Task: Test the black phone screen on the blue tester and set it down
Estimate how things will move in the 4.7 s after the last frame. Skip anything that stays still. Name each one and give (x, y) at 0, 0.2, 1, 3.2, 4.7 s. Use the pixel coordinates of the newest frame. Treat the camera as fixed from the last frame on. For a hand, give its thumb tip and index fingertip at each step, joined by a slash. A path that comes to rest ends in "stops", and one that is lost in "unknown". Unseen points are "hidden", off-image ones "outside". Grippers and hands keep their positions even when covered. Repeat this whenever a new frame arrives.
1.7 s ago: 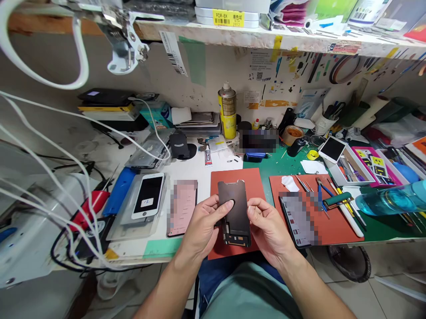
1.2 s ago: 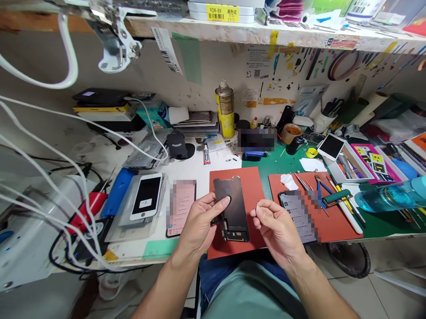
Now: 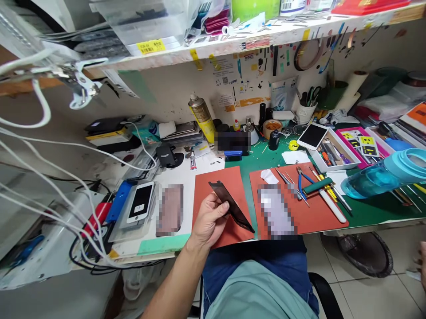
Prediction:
black phone screen: (232, 206) (239, 208) (234, 209) (220, 239) (231, 217)
left hand: (231, 203)/(226, 199) (239, 208)/(233, 203) (235, 209)/(229, 205) (228, 241)/(224, 235) (233, 220)/(223, 207)

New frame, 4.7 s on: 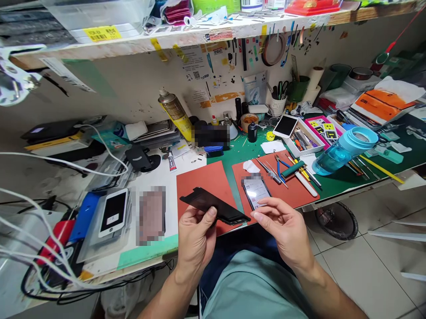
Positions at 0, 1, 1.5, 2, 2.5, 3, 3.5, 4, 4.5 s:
black phone screen: (214, 206) (221, 204) (220, 208) (213, 208) (210, 206) (213, 207) (217, 215) (205, 219) (197, 222)
left hand: (216, 208)/(207, 199) (223, 204)/(217, 195) (219, 207)/(216, 197) (212, 205)/(211, 197) (206, 200)/(209, 195) (194, 200)/(206, 193) (170, 202)/(194, 204) (189, 206)/(196, 212) (189, 211)/(194, 216)
right hand: (256, 214)/(256, 204) (247, 220)/(248, 206) (229, 230)/(238, 203) (219, 230)/(226, 205) (216, 226)/(222, 200) (216, 222)/(231, 190) (229, 219)/(210, 220) (223, 222)/(207, 219) (231, 208)/(227, 195)

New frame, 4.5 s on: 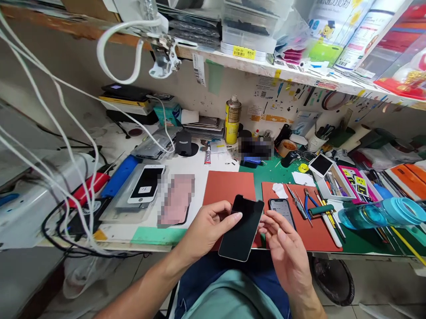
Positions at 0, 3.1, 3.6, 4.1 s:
black phone screen: (242, 228) (237, 213) stops
left hand: (243, 215)/(239, 220) (219, 243)/(221, 210) (225, 239)/(225, 205) (225, 235)/(225, 204)

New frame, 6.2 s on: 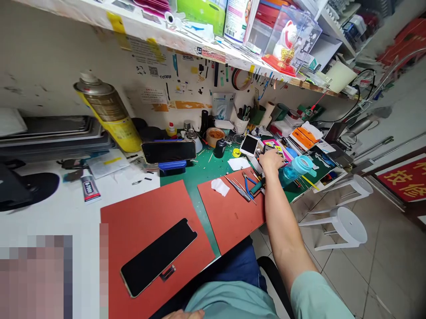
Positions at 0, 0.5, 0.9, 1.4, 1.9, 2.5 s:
flat white stick tool: (270, 199) (270, 199) (270, 199) (270, 199) (269, 196) (318, 227)
right hand: (264, 152)/(272, 151) (274, 230)/(270, 238) unknown

